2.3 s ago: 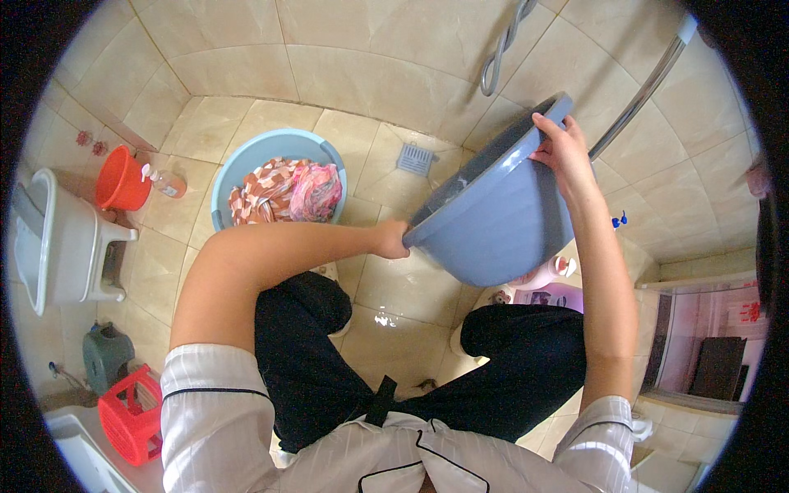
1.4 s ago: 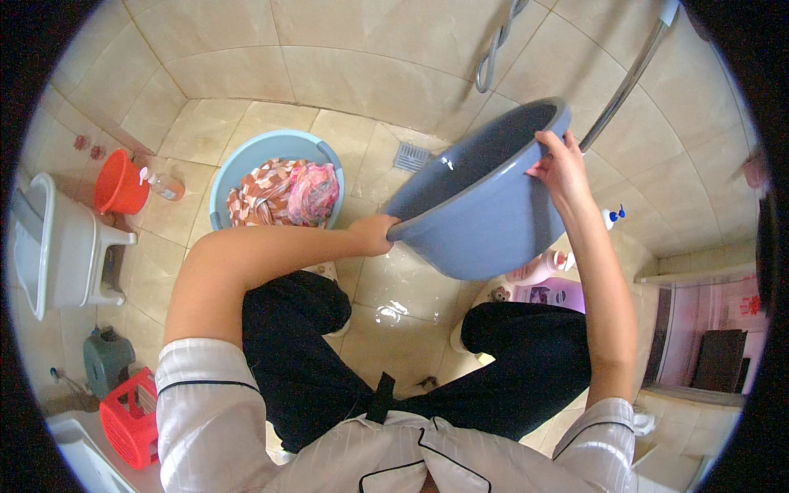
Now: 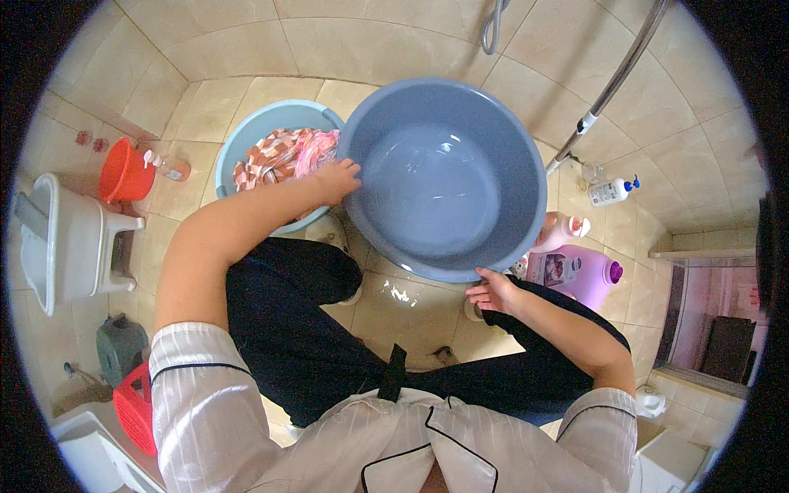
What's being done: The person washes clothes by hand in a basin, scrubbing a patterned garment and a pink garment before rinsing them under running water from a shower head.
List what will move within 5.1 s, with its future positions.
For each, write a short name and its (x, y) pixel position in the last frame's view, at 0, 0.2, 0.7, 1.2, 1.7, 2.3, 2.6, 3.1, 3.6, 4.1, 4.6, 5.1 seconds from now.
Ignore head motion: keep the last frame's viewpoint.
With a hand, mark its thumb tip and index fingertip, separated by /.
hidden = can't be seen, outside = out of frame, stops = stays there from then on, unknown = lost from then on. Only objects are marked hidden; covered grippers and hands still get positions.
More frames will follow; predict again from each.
large dark blue basin: (441, 180) (442, 180) (444, 213) (439, 226) stops
pink patterned garment: (317, 150) (317, 150) (317, 150) (312, 145) (312, 150) (388, 129) (430, 247) stops
orange and white checked garment: (266, 158) (266, 158) (266, 158) (266, 158) (266, 158) (266, 158) (266, 158) (299, 162) (300, 146) (466, 101) (457, 217) (402, 217)
left hand: (339, 207)/(347, 186) (335, 209)/(342, 186) (334, 224)/(340, 198) (323, 192)/(318, 160) (307, 174)/(288, 150) (366, 117)/(354, 107) (345, 168)/(334, 153) (284, 161)/(274, 153) (286, 114)/(286, 106) (435, 72)/(438, 49) (420, 220)/(426, 177) (336, 217)/(334, 183)
right hand: (443, 293)/(453, 278) (447, 294)/(458, 277) (443, 336)/(452, 313) (465, 266)/(483, 245) (438, 264)/(454, 235) (442, 225)/(464, 177) (460, 215)/(482, 172) (456, 245)/(471, 207) (451, 234)/(465, 187) (416, 206)/(454, 119) (484, 231)/(477, 225) (466, 245)/(460, 246)

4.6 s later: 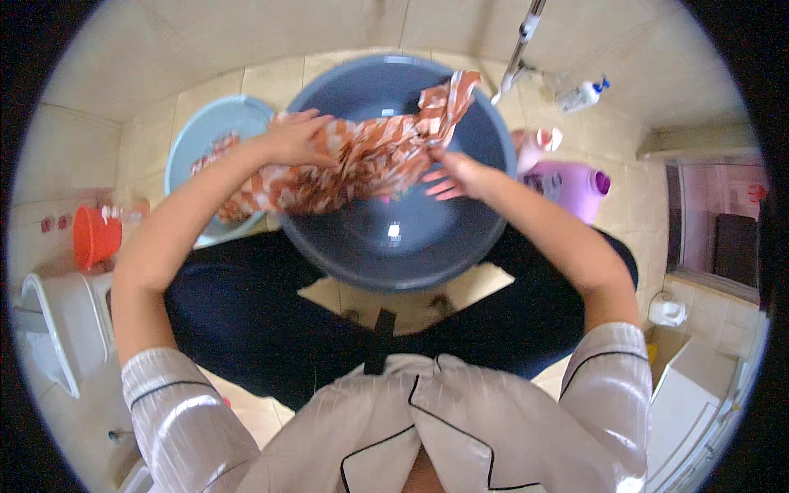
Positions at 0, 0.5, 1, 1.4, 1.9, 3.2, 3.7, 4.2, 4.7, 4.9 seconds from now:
orange and white checked garment: (348, 158) (304, 177) (278, 169) (229, 177) (278, 147) (232, 167) (266, 176) (265, 155) (254, 156) (244, 166)
left hand: (318, 174)/(319, 125) (251, 198)/(240, 165) (226, 197)/(216, 181) (214, 137)/(213, 126) (301, 101)/(302, 27) (208, 113)/(222, 111) (303, 148)/(307, 136) (217, 169)/(213, 175) (213, 163)/(214, 166) (209, 148)/(213, 147)
right hand: (404, 162)/(397, 157) (400, 181)/(396, 183) (374, 191)/(371, 194) (323, 187)/(319, 144) (392, 50)/(396, 43) (278, 203)/(277, 167) (366, 151)/(356, 160) (354, 184)/(359, 190) (344, 183)/(349, 189) (335, 167)/(339, 169)

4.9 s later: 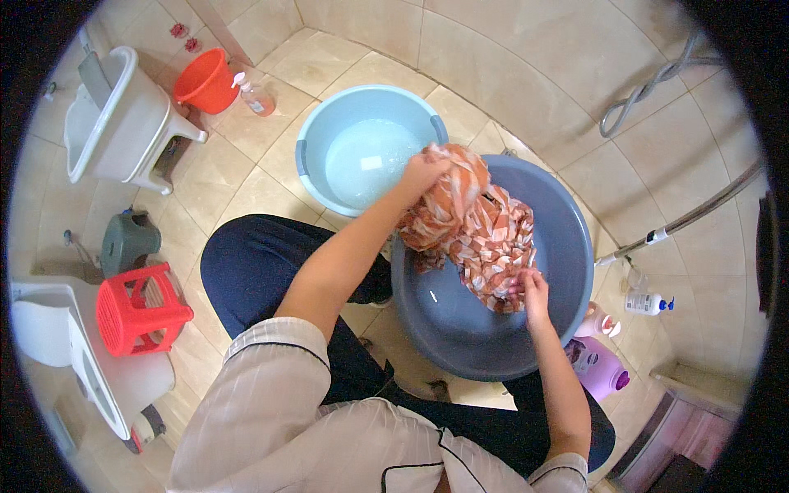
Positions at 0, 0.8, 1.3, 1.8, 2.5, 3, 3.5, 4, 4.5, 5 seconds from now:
large dark blue basin: (492, 267) (492, 267) (492, 267) (492, 267) (506, 283) (525, 251) (536, 230) (559, 230) (573, 207) (573, 207)
orange and white checked garment: (469, 224) (486, 249) (488, 258) (502, 279) (486, 255) stops
left hand: (436, 172)/(432, 171) (480, 246)/(477, 236) (461, 303)/(449, 292) (475, 249)/(461, 235) (425, 248)/(413, 250) (464, 194)/(452, 195) (478, 160)/(466, 162) (516, 151)/(504, 159) (595, 136)/(588, 146) (680, 92)/(675, 95)
right hand: (508, 276)/(501, 276) (451, 215)/(449, 213) (466, 263)/(472, 261) (481, 295)/(484, 289) (597, 318)/(596, 318) (612, 268)/(611, 270) (617, 242)/(615, 246) (635, 253)/(629, 258) (668, 188)/(659, 190) (723, 117)/(714, 114)

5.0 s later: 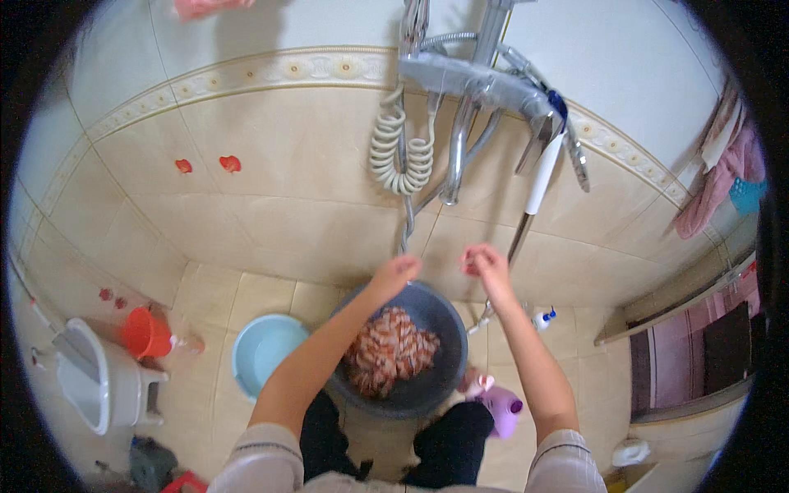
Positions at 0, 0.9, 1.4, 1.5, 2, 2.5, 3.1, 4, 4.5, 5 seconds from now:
light blue basin: (271, 357) (271, 357) (271, 357) (271, 357) (271, 357) (271, 357) (277, 366) (256, 371) (132, 382) (80, 390)
chrome faucet lever: (534, 145) (545, 115) (542, 121) (539, 119) (545, 135) stops
left hand: (411, 281)/(413, 276) (363, 290)/(368, 296) (343, 330)/(349, 338) (337, 338)/(343, 346) (284, 372)/(292, 378) (206, 417)/(215, 422) (241, 406)/(246, 408) (202, 426)/(209, 428) (89, 456)/(97, 457) unknown
right hand: (465, 265)/(458, 262) (496, 172)/(499, 190) (495, 181)/(500, 200) (496, 182)/(501, 200) (431, 284)/(441, 298) (291, 361)/(304, 369) (289, 344)/(296, 347) (251, 329)/(257, 335) (98, 331)/(104, 337) (43, 340)/(47, 344)

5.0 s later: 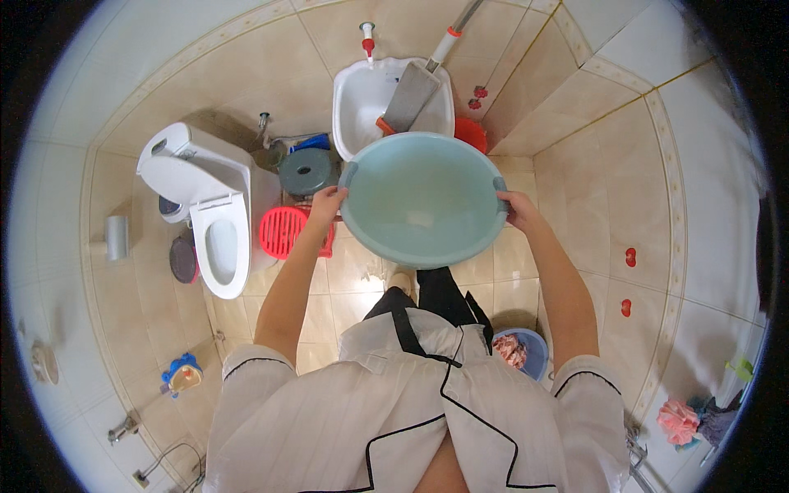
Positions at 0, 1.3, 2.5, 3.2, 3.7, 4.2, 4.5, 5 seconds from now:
light blue basin: (423, 200) (412, 153) (474, 233) (478, 331) (516, 318) (515, 344) (509, 368) (500, 374)
left hand: (336, 198)/(337, 200) (342, 131)/(345, 139) (418, 171)/(417, 160) (462, 311)/(464, 298) (510, 329)/(505, 319) (521, 370)/(513, 360) (506, 404)/(500, 395) (499, 410)/(495, 403)
right hand: (475, 197)/(474, 203) (460, 104)/(459, 109) (494, 278)/(490, 277) (449, 393)/(446, 390) (471, 427)/(467, 424) (532, 469)/(530, 467) (572, 480)/(572, 478) (579, 476)/(578, 474)

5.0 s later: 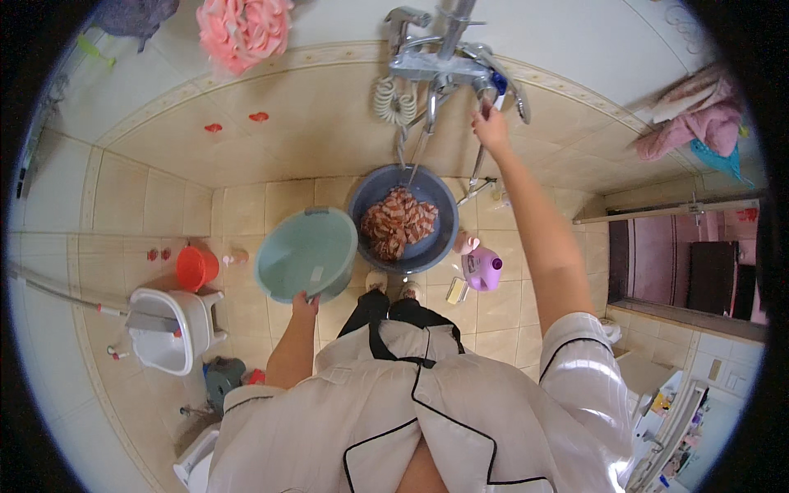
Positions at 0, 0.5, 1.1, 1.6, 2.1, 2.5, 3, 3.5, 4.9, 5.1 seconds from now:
large dark blue basin: (403, 219) (403, 219) (403, 219) (403, 219) (386, 223) (391, 233) (390, 244) stops
left hand: (293, 285)/(297, 284) (277, 280)/(282, 278) (294, 276)/(298, 273) (313, 266)/(314, 262) (334, 256)/(335, 256) (344, 249)/(342, 251) (345, 265)/(345, 266) (351, 265)/(349, 269) (354, 272)/(345, 281) (353, 257)/(342, 258)
right hand: (457, 113)/(462, 112) (441, 125)/(449, 124) (418, 252)/(424, 250) (415, 266)/(420, 265) (423, 257)/(429, 255) (426, 260)/(432, 258) (426, 267)/(431, 264) (428, 263)/(435, 260) (429, 263)/(430, 262) (430, 257)/(431, 257)

